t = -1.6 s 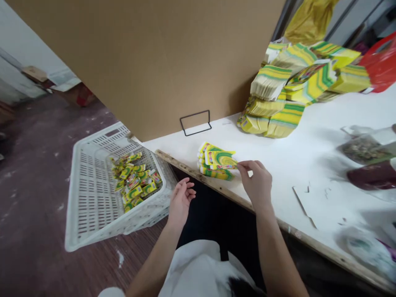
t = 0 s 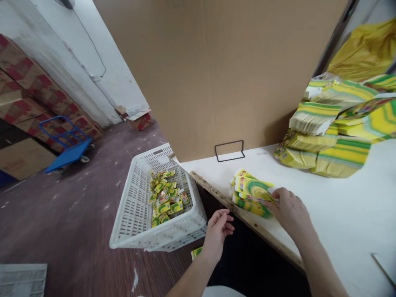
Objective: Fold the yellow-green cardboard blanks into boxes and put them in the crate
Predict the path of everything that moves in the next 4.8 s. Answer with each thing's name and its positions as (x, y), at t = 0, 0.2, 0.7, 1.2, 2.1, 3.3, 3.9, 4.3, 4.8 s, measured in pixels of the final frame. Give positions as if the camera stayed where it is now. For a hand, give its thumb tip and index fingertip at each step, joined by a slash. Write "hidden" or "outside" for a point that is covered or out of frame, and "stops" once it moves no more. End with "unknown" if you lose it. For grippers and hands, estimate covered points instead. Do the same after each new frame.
yellow-green cardboard box blank: (257, 190) (260, 191) (220, 216) (216, 219) (229, 226) (242, 226) (243, 234) (242, 229) hidden
left hand: (228, 212)/(228, 213) (227, 214)/(229, 215) (207, 210)/(224, 206) (205, 207)/(218, 208) (235, 249)/(221, 198) (244, 245)/(238, 216) (249, 257)/(246, 224) (246, 250)/(244, 218) (177, 198)/(192, 198)
right hand: (267, 196)/(272, 197) (268, 196)/(272, 197) (232, 226)/(237, 233) (224, 242)/(226, 239) (245, 230)/(233, 227) (249, 230)/(237, 212) (248, 238)/(241, 232) (245, 235)/(242, 219) (266, 211)/(263, 206)

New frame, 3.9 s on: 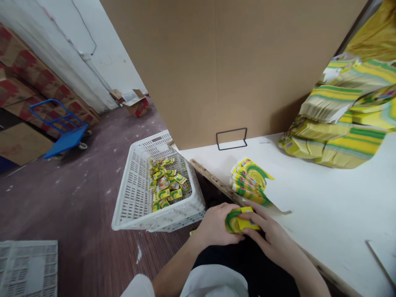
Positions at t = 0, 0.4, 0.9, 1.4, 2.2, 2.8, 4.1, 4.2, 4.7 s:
yellow-green cardboard box blank: (256, 172) (256, 172) (256, 172) (256, 173) (219, 200) (214, 200) (239, 221) (242, 219) (237, 216)
left hand: (246, 241)/(245, 212) (243, 235)/(243, 206) (176, 186)/(192, 185) (220, 192)/(219, 191) (218, 195)/(226, 186) (206, 199)/(219, 198) (251, 247)/(243, 208) (253, 242)/(242, 204) (251, 238)/(240, 203)
right hand: (247, 225)/(239, 218) (244, 222)/(242, 207) (267, 199)/(264, 195) (260, 186)/(265, 181) (235, 215)/(238, 211) (221, 222)/(228, 209) (248, 220)/(246, 204) (254, 214)/(265, 192) (239, 222)/(230, 202)

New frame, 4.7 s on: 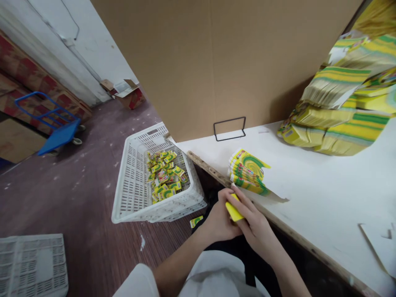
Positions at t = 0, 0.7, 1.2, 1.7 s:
yellow-green cardboard box blank: (252, 163) (252, 163) (252, 161) (212, 192)
left hand: (248, 227)/(237, 194) (235, 219)/(228, 188) (199, 184)/(203, 178) (197, 187)/(216, 185)
right hand: (236, 212)/(227, 194) (236, 213)/(234, 195) (259, 176)/(262, 174) (221, 216)/(227, 209)

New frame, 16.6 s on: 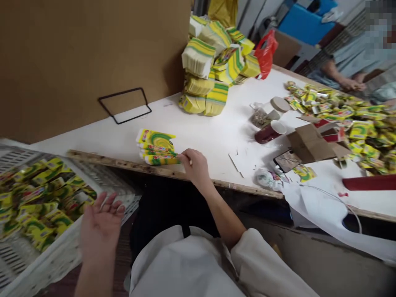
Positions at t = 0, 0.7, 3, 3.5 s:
right hand: (178, 154)/(178, 159) (173, 152)/(170, 144) unknown

